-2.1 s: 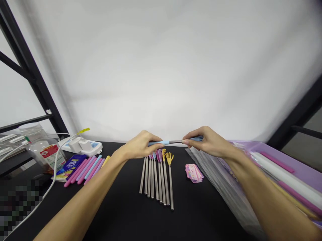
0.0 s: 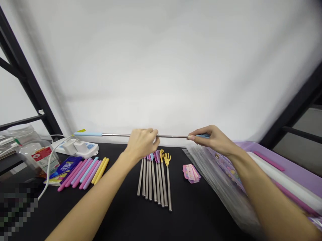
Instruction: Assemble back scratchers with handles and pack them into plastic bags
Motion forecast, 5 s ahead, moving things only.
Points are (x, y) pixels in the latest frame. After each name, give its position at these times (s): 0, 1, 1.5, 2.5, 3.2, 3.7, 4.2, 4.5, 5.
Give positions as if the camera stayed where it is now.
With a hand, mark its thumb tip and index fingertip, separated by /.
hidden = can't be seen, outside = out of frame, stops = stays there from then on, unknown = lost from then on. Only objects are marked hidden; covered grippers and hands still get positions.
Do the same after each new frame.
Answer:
blue telescopic back scratcher: (143, 135) (128, 135) (135, 138) (160, 137) (163, 144) (167, 149) (165, 142) (158, 142) (155, 142)
left hand: (154, 136)/(151, 137) (161, 138)/(157, 141) (156, 140)/(153, 141) (150, 139)/(146, 141) (149, 146)/(147, 148) (167, 151)/(164, 153) unknown
right hand: (191, 138)/(190, 139) (192, 148)/(190, 143) (190, 147)/(190, 145) (194, 144)/(193, 143) (183, 149)/(182, 145) (172, 152)/(170, 151) (182, 144)/(180, 145) (186, 145)/(183, 145) (195, 147)/(191, 144)

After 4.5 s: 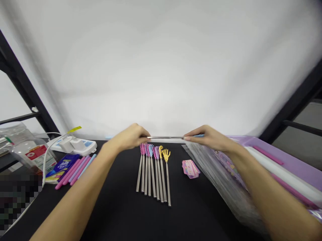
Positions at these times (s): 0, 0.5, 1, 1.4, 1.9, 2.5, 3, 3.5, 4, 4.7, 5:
blue telescopic back scratcher: (157, 137) (153, 138) (152, 145) (166, 143) (174, 143) (176, 141) (172, 141) (176, 153) (175, 151) (169, 152) (167, 155)
clear plastic sleeve bag: hidden hidden hidden hidden hidden hidden hidden hidden (221, 169) (195, 143) (190, 137)
left hand: (150, 140)/(147, 145) (153, 139)/(153, 141) (167, 145)/(163, 144) (168, 143)/(162, 145) (160, 143)/(160, 143) (167, 144)/(167, 141) (168, 146)/(164, 145) (174, 156)/(170, 156) (172, 156)/(169, 156) (164, 156)/(163, 157) (161, 159)/(162, 159)
right hand: (186, 140)/(182, 140) (194, 142)/(191, 140) (181, 146)/(179, 143) (180, 149)/(177, 145) (182, 146)/(183, 151) (180, 147)/(178, 148) (184, 136)/(184, 134) unknown

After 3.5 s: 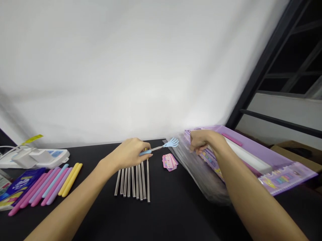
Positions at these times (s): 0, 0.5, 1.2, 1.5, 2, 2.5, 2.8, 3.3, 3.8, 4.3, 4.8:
blue telescopic back scratcher: (154, 149) (154, 148) (146, 150) (144, 153) (140, 151) (139, 142) (142, 140) (142, 139) (142, 138) (144, 138) (147, 134)
clear plastic sleeve bag: hidden (196, 158) (170, 138) (167, 132) (166, 120) (172, 110) (172, 112) (168, 116) (164, 117) (164, 114) (161, 118)
left hand: (152, 153)/(149, 154) (150, 153)/(149, 153) (140, 155)/(141, 155) (137, 158)/(140, 158) (134, 156)/(133, 155) (134, 149)/(135, 149) (139, 148)/(137, 148) (141, 147)/(137, 148) (139, 147)/(136, 148) (143, 147)/(140, 148) (142, 143)/(145, 131)

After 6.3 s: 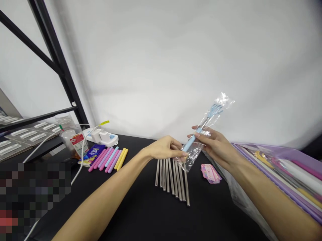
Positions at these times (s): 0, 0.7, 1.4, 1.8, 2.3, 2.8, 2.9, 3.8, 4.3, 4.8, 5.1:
blue telescopic back scratcher: (201, 128) (202, 126) (177, 168) (172, 185) (173, 193) (173, 193) (175, 195) (180, 199) stops
clear plastic sleeve bag: (203, 131) (205, 127) (182, 178) (176, 190) (177, 192) (177, 193) (178, 195) (183, 200) stops
pink label card: hidden hidden hidden (208, 171) (208, 171) (208, 170) (208, 169) (194, 141) (191, 142) (190, 147) (191, 152)
left hand: (193, 157)/(187, 160) (194, 153)/(185, 150) (176, 134)/(174, 127) (174, 147)/(175, 128) (177, 151)/(179, 132) (177, 152)/(180, 134) (178, 153)/(180, 135) (183, 160)/(186, 138) (185, 164)/(189, 135) (186, 163)/(189, 134) (188, 163)/(191, 134)
right hand: (194, 133)/(192, 128) (193, 135)/(190, 130) (184, 172)/(182, 169) (214, 186)/(197, 162) (216, 181)/(203, 167) (214, 181)/(203, 165) (212, 181)/(204, 166) (192, 147)/(196, 150) (191, 145)/(193, 143) (192, 148)/(189, 138) (190, 149)/(192, 146)

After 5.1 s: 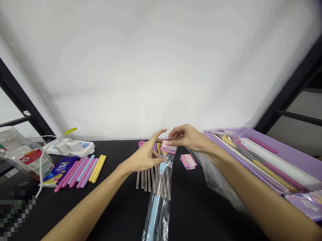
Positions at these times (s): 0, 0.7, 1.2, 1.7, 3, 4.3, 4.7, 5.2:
blue telescopic back scratcher: (156, 199) (172, 186) (262, 145) (285, 162) (235, 155) stops
clear plastic sleeve bag: (159, 199) (177, 190) (263, 145) (285, 163) (236, 156) stops
pink label card: (169, 147) (162, 133) (214, 106) hidden hidden hidden hidden hidden
yellow-claw metal back scratcher: (167, 171) (167, 171) (167, 171) (167, 171) (172, 165) (163, 169) (167, 159) (169, 159)
yellow handle grip: (99, 169) (99, 169) (99, 169) (99, 169) (99, 169) (124, 166) (132, 166) (132, 161)
bunch of pink, purple, blue and yellow handle grips: (79, 171) (79, 171) (79, 171) (79, 171) (78, 173) (109, 167) (116, 166) (112, 166)
left hand: (166, 159)/(167, 130) (163, 141)/(155, 118) (209, 130)/(201, 123) (214, 157)/(208, 157) (121, 159)/(122, 148) (131, 162)/(124, 153) (134, 164)/(132, 156) (134, 159)/(134, 157)
right hand: (167, 144)/(169, 141) (168, 135)/(176, 132) (240, 138)/(236, 130) (247, 145)/(245, 144) (170, 161)/(174, 155) (163, 166)/(167, 158) (165, 156)/(166, 154) (167, 152)/(166, 151)

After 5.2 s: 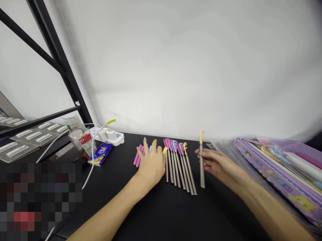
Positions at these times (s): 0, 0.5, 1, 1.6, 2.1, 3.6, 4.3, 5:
yellow-claw metal back scratcher: (202, 159) (216, 143) (217, 147) (211, 159) (204, 158) (180, 149) (184, 148) (188, 152)
yellow handle grip: (163, 155) (173, 153) (168, 157) (175, 163) (176, 159) (128, 139) (115, 140) (117, 143)
left hand: (164, 154)/(162, 152) (179, 156)/(185, 144) (177, 157)/(179, 153) (181, 163)/(181, 158) (182, 162)/(181, 155) (160, 146)/(159, 145) (151, 145)/(152, 145) (162, 148)/(163, 146)
right hand: (199, 152)/(197, 151) (212, 142)/(213, 141) (209, 146)/(210, 149) (200, 157)/(204, 160) (195, 154)/(196, 157) (193, 154)/(201, 158) (206, 151)/(216, 158) (200, 152)/(210, 159)

